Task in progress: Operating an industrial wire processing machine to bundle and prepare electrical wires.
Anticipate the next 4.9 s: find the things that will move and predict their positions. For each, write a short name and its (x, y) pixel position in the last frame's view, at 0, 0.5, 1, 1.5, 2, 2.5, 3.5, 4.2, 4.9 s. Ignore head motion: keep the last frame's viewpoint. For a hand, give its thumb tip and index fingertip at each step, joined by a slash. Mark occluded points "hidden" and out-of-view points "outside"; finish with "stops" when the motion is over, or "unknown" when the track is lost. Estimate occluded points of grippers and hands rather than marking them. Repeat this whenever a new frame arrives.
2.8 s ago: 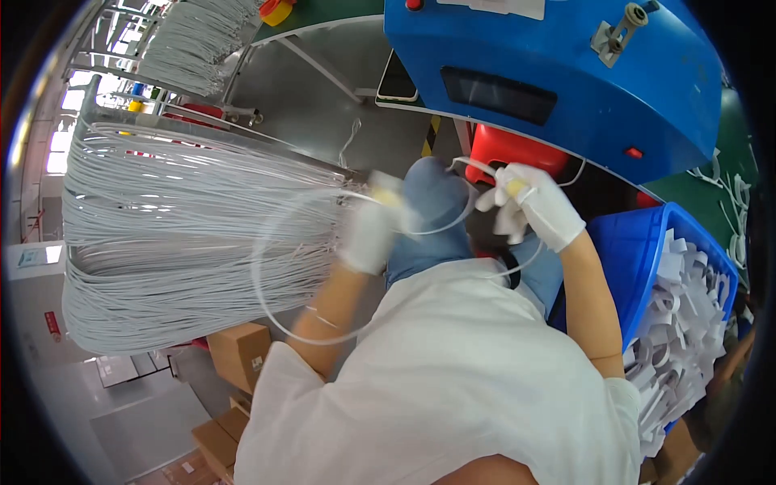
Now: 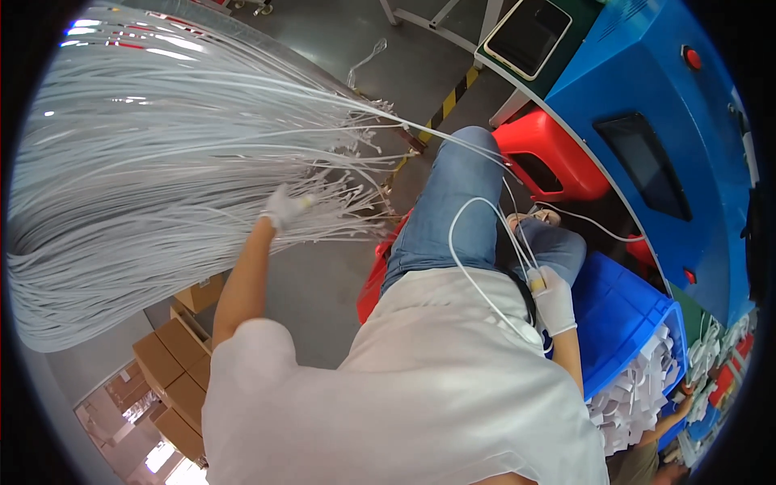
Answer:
white cable: (485, 204) (494, 203) (490, 199) (493, 202) (492, 204) (486, 196) (503, 208) (540, 223) (533, 244)
large bunch of white cables: (194, 158) (220, 135) (202, 157) (182, 161) (200, 150) (179, 181) (201, 153) (185, 170) (183, 157)
left hand: (311, 196)/(293, 188) (309, 156)/(298, 154) (301, 186)/(299, 181) (304, 147)/(310, 146) (354, 80)/(373, 92) (315, 253)/(315, 259) (356, 39)/(369, 60) (490, 229)/(500, 214) (340, 150)/(339, 142)
right hand: (532, 271)/(536, 277) (524, 262)/(526, 273) (520, 256)/(522, 269) (524, 269)/(525, 276) (519, 263)/(521, 275) (531, 262)/(530, 270) (531, 280)/(532, 288) (569, 279)/(568, 273) (581, 307)/(570, 298)

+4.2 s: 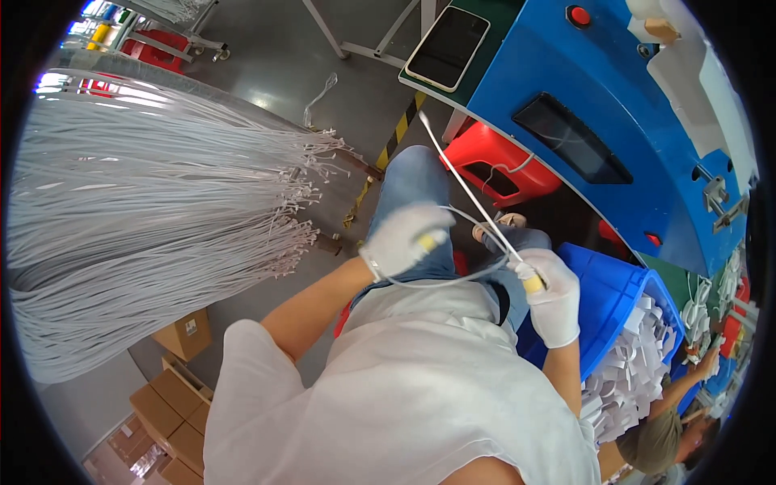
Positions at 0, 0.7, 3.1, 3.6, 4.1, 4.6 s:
white cable: (485, 221) (478, 241) (659, 188) (722, 216) (740, 220) hidden
large bunch of white cables: (158, 212) (157, 203) (75, 220) stops
left hand: (439, 236)/(447, 221) (300, 185)/(299, 177) (584, 6)/(578, 22) outside (626, 7)/outside (437, 186)/(463, 144)
right hand: (521, 268)/(519, 263) (538, 292)/(526, 286) (682, 306)/(678, 306) (715, 283)/(706, 284) (741, 283)/(734, 284) unknown

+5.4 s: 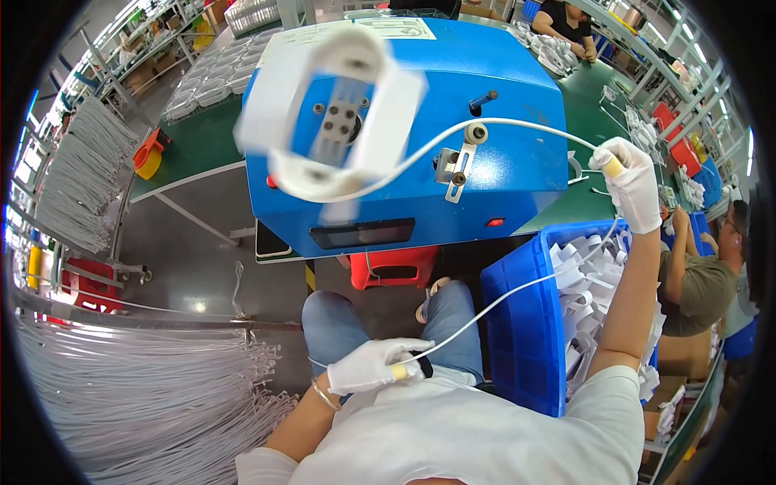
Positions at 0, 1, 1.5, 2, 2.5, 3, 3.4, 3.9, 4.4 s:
white cable: (509, 121) (464, 122) (418, 132) (407, 70) (291, 88) (412, 70) (342, 70) (338, 70) (366, 67)
white paper sleeve: (333, 115) (333, 115) (333, 115) (333, 115) (331, 113) (351, 114) (348, 117) (350, 119) (358, 115)
left hand: (414, 369)/(427, 345) (418, 351)/(430, 334) (322, 214)/(349, 176) (327, 24)/(370, 19) (246, 83)/(267, 69) (304, 80)/(312, 66) (301, 92)/(311, 51) (310, 85)/(312, 57) (254, 94)/(250, 71)
right hand: (599, 148)/(600, 162) (543, 161)/(542, 183) (515, 94)/(512, 88) (387, 12)/(376, 3) (388, 61)/(372, 44) (365, 49)/(365, 39) (376, 73)/(341, 53) (369, 64)/(346, 56) (359, 46)/(358, 55)

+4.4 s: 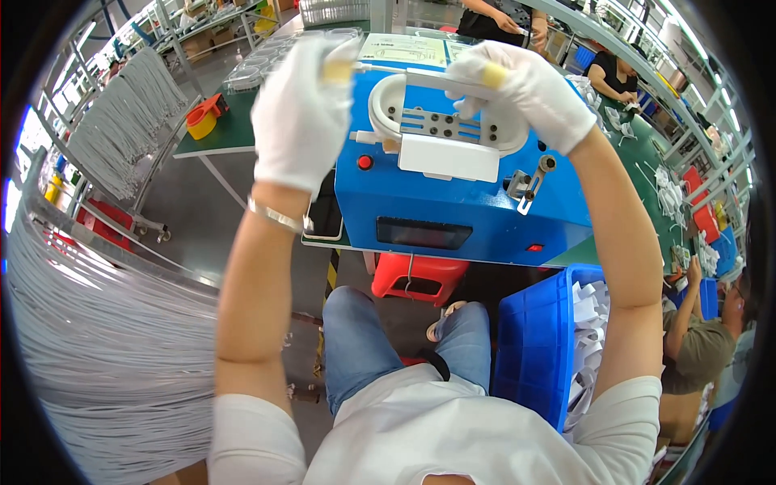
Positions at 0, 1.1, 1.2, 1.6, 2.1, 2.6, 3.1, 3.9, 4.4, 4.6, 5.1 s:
white cable: (455, 85) (463, 117) (518, 102) (605, 196) (610, 232) (614, 202) (614, 202) hidden hidden hidden hidden
white paper sleeve: (446, 124) (371, 109) (448, 24) (591, 194) (599, 226) (616, 198) (616, 198) hidden hidden hidden hidden
white paper sleeve: hidden hidden hidden hidden hidden hidden (644, 285) (450, 321) (452, 323) (459, 319) (458, 302)
left hand: (374, 77)/(372, 57) (441, 175)/(399, 98) (468, 195)/(409, 88) (403, 285)/(390, 251) (496, 356)/(508, 337) (435, 316)/(440, 300) (520, 306)/(535, 287) (423, 330)/(428, 315) (435, 325)/(433, 312) (440, 325)/(441, 312) (455, 318)/(459, 304)
right hand: (471, 66)/(461, 73) (533, 76)/(519, 69) (580, 67)/(565, 59) (617, 209)/(617, 212) (621, 246)/(617, 248) (666, 328)/(670, 319) (662, 305)/(657, 299) (490, 291)/(480, 282) (480, 325)/(479, 319) (484, 322)/(482, 316) (475, 321)/(472, 314)

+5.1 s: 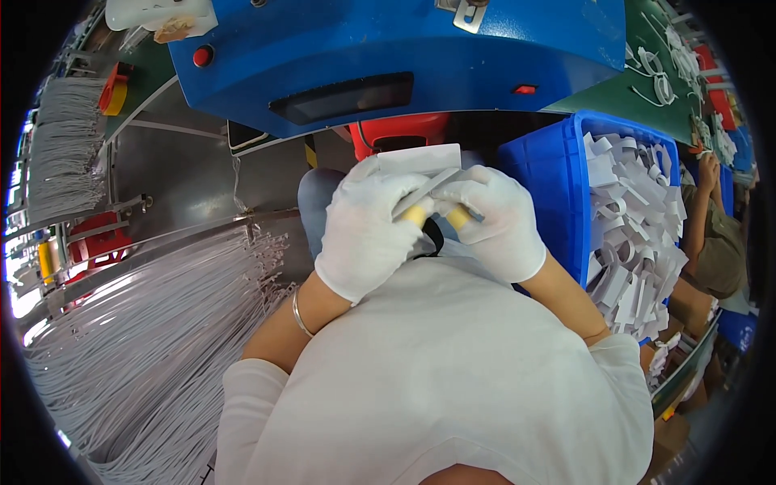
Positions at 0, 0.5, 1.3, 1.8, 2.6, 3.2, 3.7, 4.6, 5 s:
white paper sleeve: (422, 182) (399, 174) (447, 148) outside outside outside outside outside outside
left hand: (420, 206)/(423, 186) (362, 185)/(348, 142) (337, 129)/(259, 8) unknown
right hand: (453, 202)/(446, 195) (467, 201)/(451, 185) (589, 197)/(621, 138) outside unknown

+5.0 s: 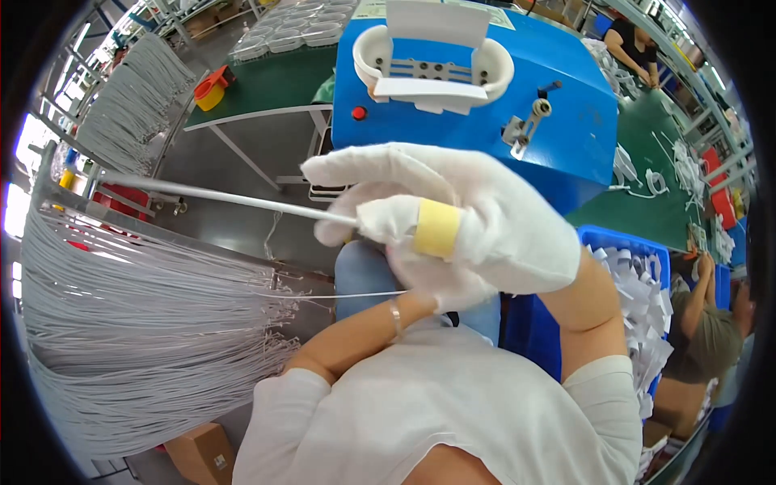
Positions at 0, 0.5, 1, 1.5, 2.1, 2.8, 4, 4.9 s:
white cable: (279, 207) (480, 306) (552, 263) (474, 135) (544, 133) (576, 105) (551, 120) (536, 111)
left hand: (489, 275)/(485, 262) (295, 307)/(307, 308) (681, 276)/(700, 254) (358, 98)/(361, 105) (373, 82)/(362, 81) (323, 204)/(333, 202) (425, 316)/(434, 293) (363, 307)/(376, 286)
right hand: (391, 221)/(345, 176) (673, 246)/(651, 223) (692, 246)/(689, 238) (582, 186)/(580, 192) (612, 169)/(609, 179) (624, 122)/(620, 132) (606, 166)/(602, 192) (600, 155)/(590, 172)

